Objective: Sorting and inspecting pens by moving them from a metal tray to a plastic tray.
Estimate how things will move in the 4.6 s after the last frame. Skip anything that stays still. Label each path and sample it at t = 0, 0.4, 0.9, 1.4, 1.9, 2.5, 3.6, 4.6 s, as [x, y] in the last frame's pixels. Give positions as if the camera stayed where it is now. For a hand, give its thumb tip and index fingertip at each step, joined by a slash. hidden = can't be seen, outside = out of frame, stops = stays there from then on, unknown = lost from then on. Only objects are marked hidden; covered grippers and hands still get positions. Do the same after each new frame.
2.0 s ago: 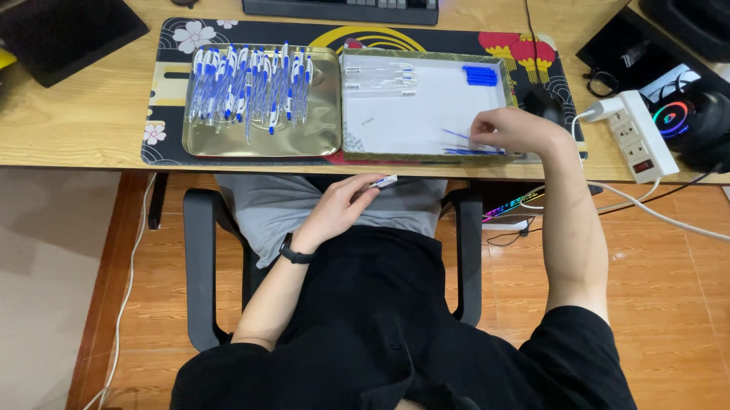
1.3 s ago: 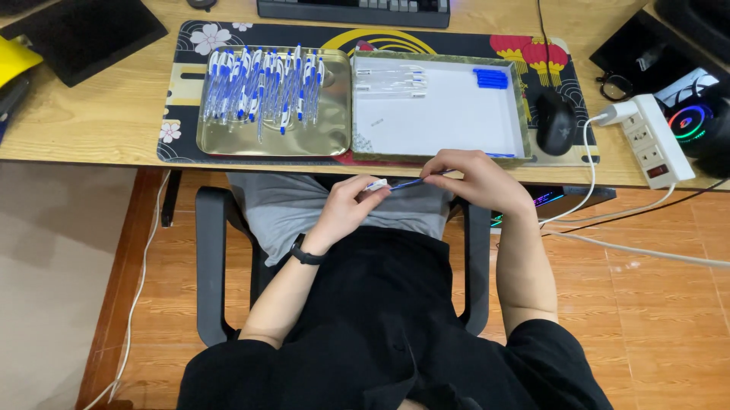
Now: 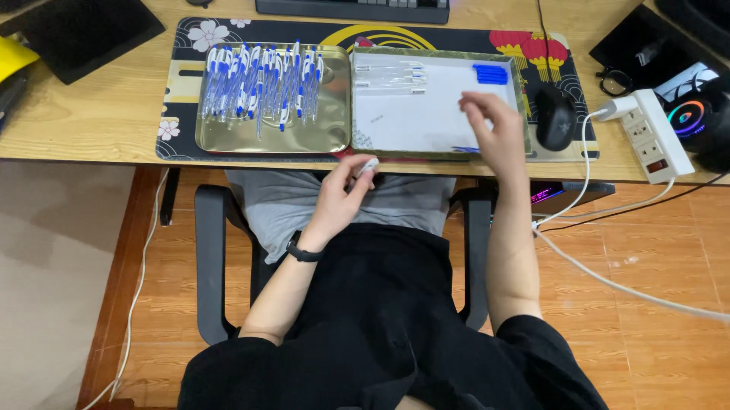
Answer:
clear pen barrel with white clip: [362, 171] [350, 170] [356, 172] [357, 173] [368, 178] [368, 190] [367, 189] [384, 188]
blue pen plunger: [492, 82] [487, 85] [483, 88] [483, 102] [449, 115] [396, 178] [393, 179] [407, 187]
left hand: [370, 173]/[374, 158] [362, 167]/[364, 153] [368, 171]/[371, 161] [369, 172]/[372, 160] [377, 178]/[388, 163] [385, 187]/[388, 178] [385, 185]/[386, 176] [378, 189]/[387, 181]
right hand: [468, 105]/[462, 93] [476, 96]/[474, 93] [489, 88]/[483, 78] [486, 110]/[484, 101] [450, 125]/[443, 103] [408, 174]/[407, 169] [405, 174]/[406, 167] [404, 192]/[405, 186]

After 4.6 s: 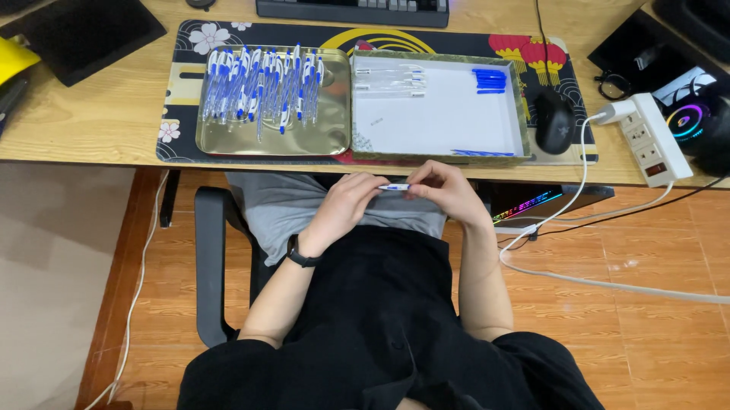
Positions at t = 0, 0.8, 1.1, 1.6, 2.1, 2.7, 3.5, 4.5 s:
clear pen barrel with white clip: [386, 188] [385, 186] [390, 195] [389, 190] [383, 189] [403, 201] [399, 194] [340, 79]
left hand: [380, 189]/[389, 182] [382, 187]/[394, 179] [393, 198]/[402, 189] [394, 198]/[403, 191] [393, 193]/[400, 168] [403, 204]/[409, 192] [403, 202]/[410, 181] [327, 95]/[333, 92]
right hand: [405, 192]/[406, 187] [450, 159]/[429, 160] [398, 201]/[388, 147] [386, 206]/[382, 153] [448, 184]/[432, 143] [423, 193]/[416, 145] [416, 201]/[399, 154] [517, 144]/[500, 140]

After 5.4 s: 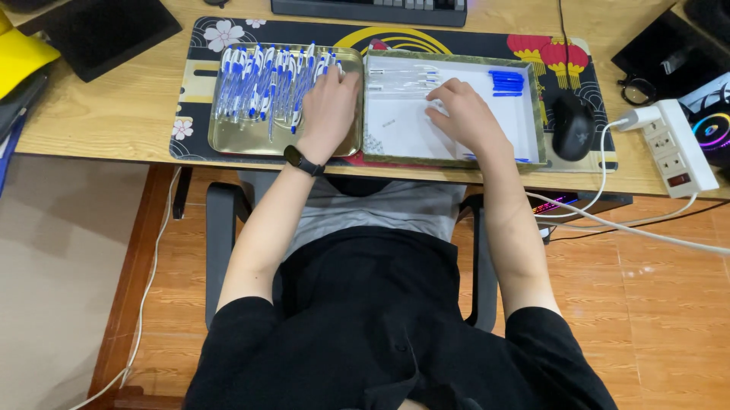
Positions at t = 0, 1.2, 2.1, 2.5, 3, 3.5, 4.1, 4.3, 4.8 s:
clear pen barrel with white clip: [401, 95] [410, 93] [408, 72] [365, 140] [392, 172] [412, 176] [410, 177] [411, 181] [415, 184]
small metal spring: [388, 123] [388, 123] [388, 123] [388, 123] [387, 125] [386, 127] [391, 122] [398, 123] [406, 112]
black wired computer mouse: [571, 128] [565, 106] [571, 107] [568, 125] stops
left hand: [351, 86]/[351, 81] [392, 88]/[395, 79] [389, 87]/[388, 81] [367, 162]/[362, 128] [392, 197]/[396, 173] [405, 204]/[410, 184] [404, 203]/[409, 186] [405, 204]/[409, 195] [408, 210]/[411, 189]
right hand: [431, 112]/[430, 99] [562, 103]/[582, 92] [563, 99]/[588, 89] [457, 95]/[452, 87] [372, 146]/[372, 125] [387, 135]/[387, 129] [399, 129]/[393, 121] [408, 128]/[401, 123] [420, 123]/[406, 111]

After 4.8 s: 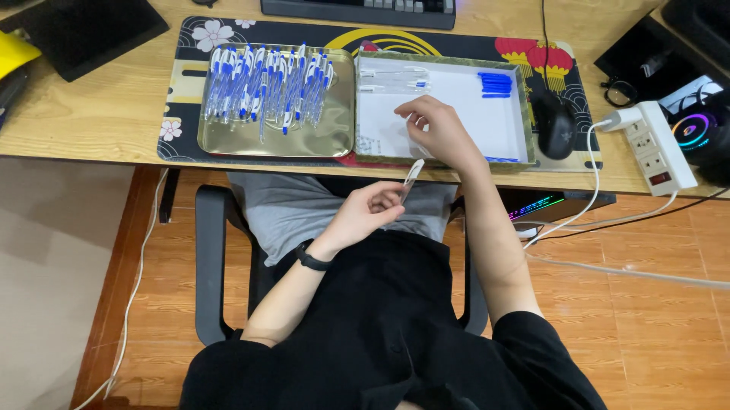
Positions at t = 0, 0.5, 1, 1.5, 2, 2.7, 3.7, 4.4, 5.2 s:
clear pen barrel with white clip: [408, 184] [398, 181] [392, 179] [394, 189] [392, 187] [392, 189] [390, 184] [395, 186] [385, 186]
small metal spring: [398, 114] [412, 158] [413, 171] hidden hidden hidden hidden hidden hidden
left hand: [402, 210]/[404, 189] [385, 184]/[394, 177] [384, 186]/[392, 173] [386, 194]/[391, 183] [382, 191]/[387, 184] [382, 191]/[387, 188] [386, 193]/[387, 183] [391, 196]/[391, 184] [392, 190]/[392, 186]
right hand: [412, 125]/[398, 113] [417, 162]/[410, 156] [420, 180]/[412, 168] [419, 186]/[409, 171] [418, 189]/[408, 176] [413, 188]/[405, 170] [409, 183]/[390, 152] [477, 162]/[476, 154] [479, 160]/[479, 153]

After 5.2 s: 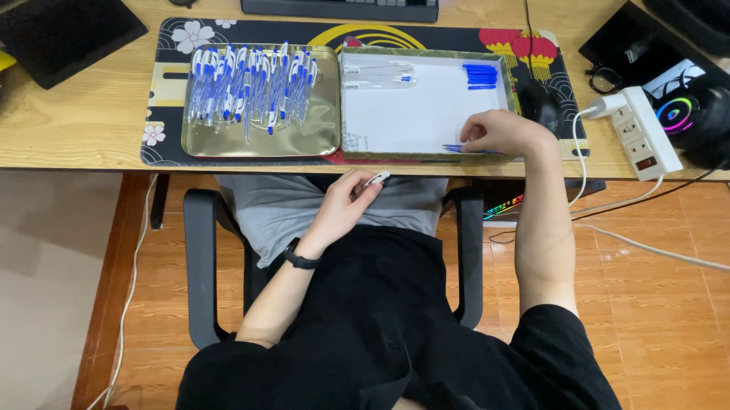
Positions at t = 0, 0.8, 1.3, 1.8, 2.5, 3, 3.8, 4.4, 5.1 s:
clear pen barrel with white clip: [372, 182] [365, 190] [366, 199] [366, 196] [366, 188] [363, 185] [352, 172] [356, 176] [356, 176]
thin blue ink refill: [462, 146] [436, 148] [393, 190] [381, 192] hidden hidden hidden hidden hidden
black wired computer mouse: [541, 109] [541, 109] [541, 109] [541, 109] [534, 99] [534, 98] [532, 97] [533, 98] [539, 113]
left hand: [379, 186]/[379, 182] [377, 189]/[384, 175] [383, 197]/[388, 191] [385, 195]/[387, 187] [375, 192]/[379, 174] [369, 188]/[376, 170] [355, 172]/[363, 162] [363, 177]/[370, 167] [362, 178]/[367, 167]
right hand: [465, 152]/[466, 145] [441, 152]/[433, 147] [405, 190]/[402, 190] [386, 192]/[386, 186] [529, 98]/[546, 83] [527, 103]/[548, 86] [527, 98]/[548, 87] [526, 99]/[548, 80] [468, 100]/[469, 88]

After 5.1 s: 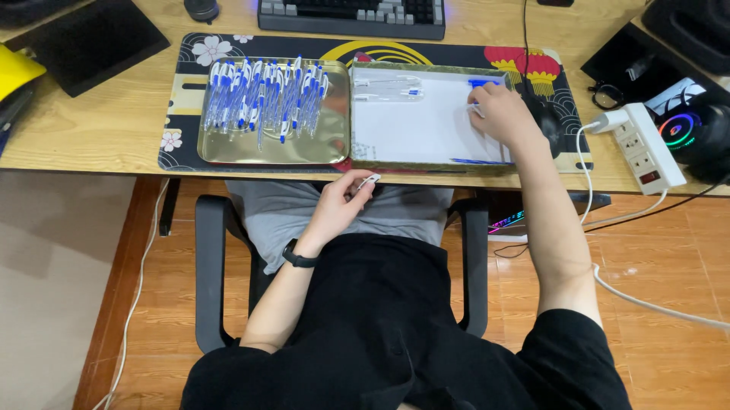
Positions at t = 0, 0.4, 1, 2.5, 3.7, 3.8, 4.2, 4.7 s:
clear pen barrel with white clip: [364, 184] [366, 185] [363, 191] [354, 190] [353, 205] [354, 204] [355, 196] [356, 206]
blue pen plunger: hidden hidden [420, 125] [376, 176] [359, 172] stops
black wired computer mouse: [545, 125] [545, 125] [545, 125] [545, 125] [530, 112] stops
left hand: [370, 187]/[375, 176] [375, 188]/[377, 180] [372, 190]/[378, 175] [371, 186]/[372, 175] [355, 178]/[365, 158] [356, 178]/[367, 161] [361, 177]/[369, 176] [357, 175]/[363, 166]
right hand: [473, 114]/[475, 102] [474, 99]/[479, 94] [434, 120]/[433, 114] [389, 173]/[384, 168] [521, 111]/[543, 94] [521, 113]/[542, 99] [525, 115]/[545, 95] [526, 115]/[549, 98]

